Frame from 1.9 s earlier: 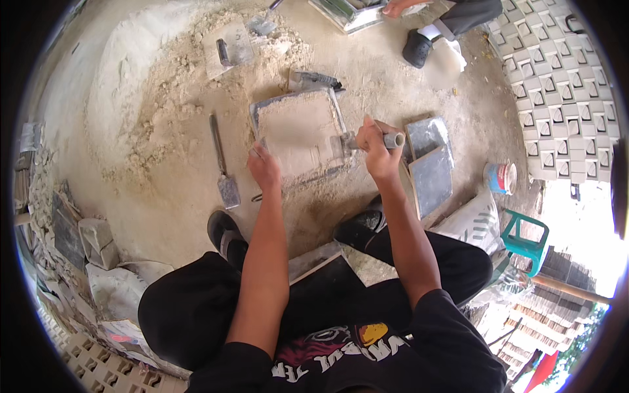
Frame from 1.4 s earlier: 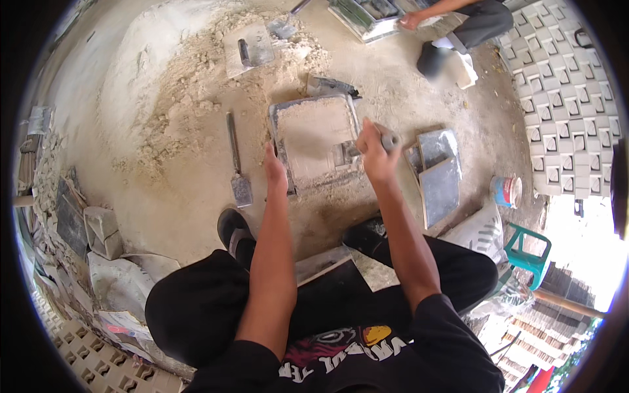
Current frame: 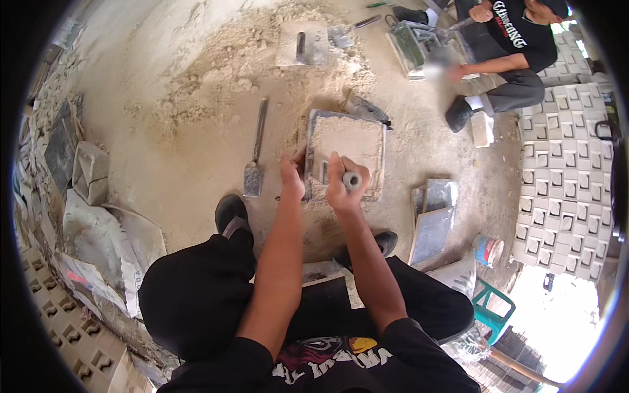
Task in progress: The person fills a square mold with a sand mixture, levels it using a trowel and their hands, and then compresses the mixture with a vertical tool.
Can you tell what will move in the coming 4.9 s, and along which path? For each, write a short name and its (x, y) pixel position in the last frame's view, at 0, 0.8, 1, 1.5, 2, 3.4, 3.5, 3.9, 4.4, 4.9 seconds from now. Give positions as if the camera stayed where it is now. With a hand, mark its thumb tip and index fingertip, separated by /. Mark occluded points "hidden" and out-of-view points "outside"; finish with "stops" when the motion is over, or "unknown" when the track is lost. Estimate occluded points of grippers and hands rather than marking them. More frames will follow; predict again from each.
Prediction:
metal hand tamper with pipe handle: (337, 176) (353, 142) (346, 131) (352, 113) (355, 113) (346, 145) (348, 154) (334, 172) (346, 185) (351, 155)
left hand: (284, 150)/(311, 145) (285, 130)/(306, 123) (283, 131)/(307, 124) (287, 133)/(308, 128) (285, 133)/(306, 128) (280, 141)/(307, 136) (278, 140)/(306, 136) (281, 146)/(308, 144) (289, 143)/(302, 143) (307, 134)/(313, 142)
right hand: (349, 150)/(343, 172) (353, 117)/(348, 140) (348, 107)/(344, 127) (353, 85)/(351, 106) (354, 82)/(350, 101) (342, 118)/(341, 140) (345, 124)/(344, 148) (336, 146)/(336, 173) (345, 161)/(343, 185) (353, 129)/(350, 152)

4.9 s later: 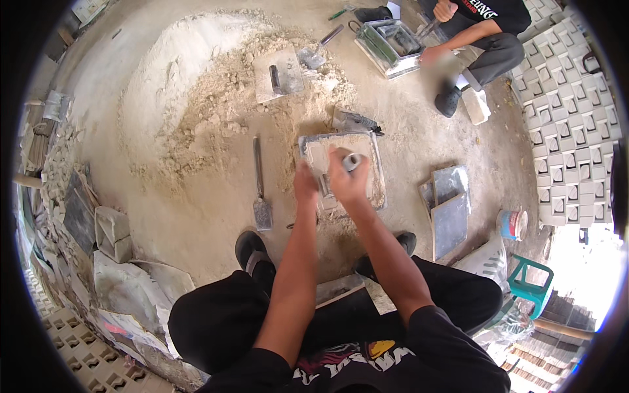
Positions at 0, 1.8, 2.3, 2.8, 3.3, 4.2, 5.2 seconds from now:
metal hand tamper with pipe handle: (336, 174) (364, 124) (375, 129) (392, 147) (390, 124) (401, 168) (372, 160)
left hand: (298, 160)/(307, 166) (313, 161)/(290, 169) (311, 160)/(290, 169) stops
right hand: (332, 149)/(334, 172) (360, 102)/(362, 119) (372, 107)/(375, 126) (393, 122)/(394, 142) (388, 98)/(389, 117) (403, 150)/(405, 172) (370, 140)/(375, 160)

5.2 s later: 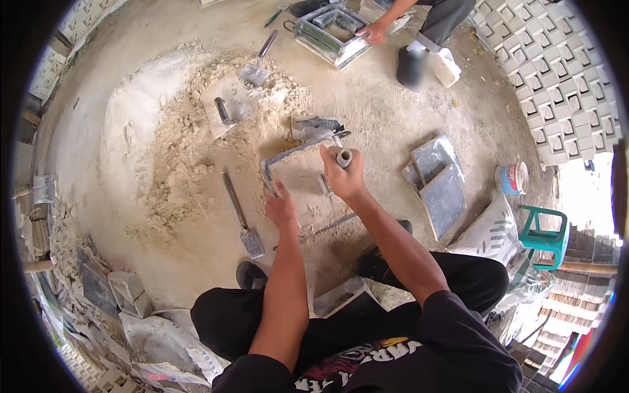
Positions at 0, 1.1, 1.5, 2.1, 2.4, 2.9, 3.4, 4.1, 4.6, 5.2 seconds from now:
metal hand tamper with pipe handle: (334, 172) (332, 176) (332, 182) (323, 166) (357, 157) (382, 174) (386, 175) (361, 191) (326, 199) (350, 182)
left hand: (279, 179)/(267, 190) (276, 180)/(274, 186) (261, 187)/(276, 179) (273, 187)/(275, 181) (312, 204)/(289, 189) (330, 200)/(308, 181) (338, 198)/(323, 176) (271, 190)/(269, 190) (265, 197)/(271, 190) (277, 192)/(268, 189)
right hand: (326, 152)/(337, 171) (319, 158)/(330, 181) (315, 167)/(324, 190) (305, 151)/(317, 174) (356, 135)/(363, 160) (397, 152)/(399, 175) (405, 155)/(409, 179) (365, 177)/(366, 204) (314, 191)/(325, 211) (350, 159)/(356, 185)

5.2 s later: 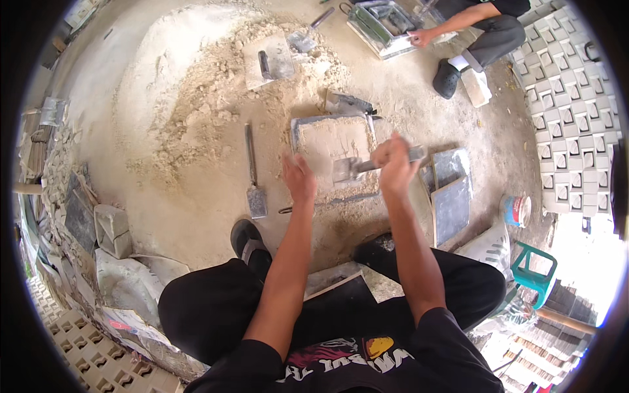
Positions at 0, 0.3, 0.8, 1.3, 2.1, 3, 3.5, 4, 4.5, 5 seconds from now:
metal hand tamper with pipe handle: (371, 164) (406, 146) (407, 145) (386, 141) stops
flat rectangular trowel with black handle: (268, 62) (268, 62) (268, 62) (268, 62) (270, 63) (319, 99) (364, 122) (392, 143) (340, 176) (323, 140)
left hand: (298, 156)/(288, 153) (302, 151)/(286, 151) (303, 152)/(285, 157) (304, 152)/(287, 154) (303, 159)/(297, 160) (304, 158)/(297, 166) (294, 153)/(291, 154) (330, 161)/(312, 144) (268, 163)/(278, 159) (270, 169)/(286, 163)
right hand: (387, 132)/(388, 158) (408, 106)/(408, 124) (400, 109)/(402, 127) (385, 112)/(389, 110) (255, 57)/(265, 70) (319, 89)/(325, 105) (366, 122)/(376, 132) (378, 159)/(392, 155) (338, 177)/(346, 180) (318, 136)/(326, 145)

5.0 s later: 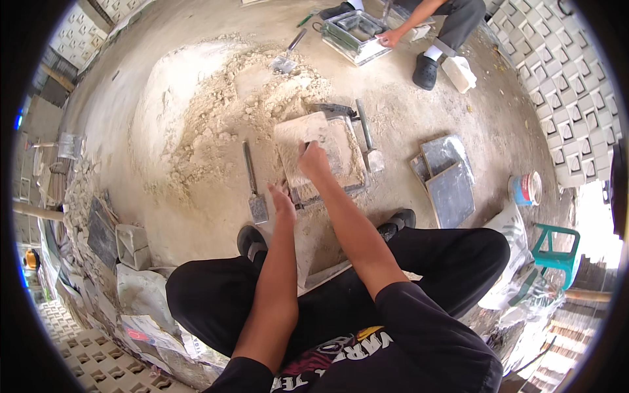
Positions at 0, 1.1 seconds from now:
flat rectangular trowel with black handle: (307, 148) (323, 136)
right hand: (302, 145)/(312, 153) (321, 131)/(328, 141)

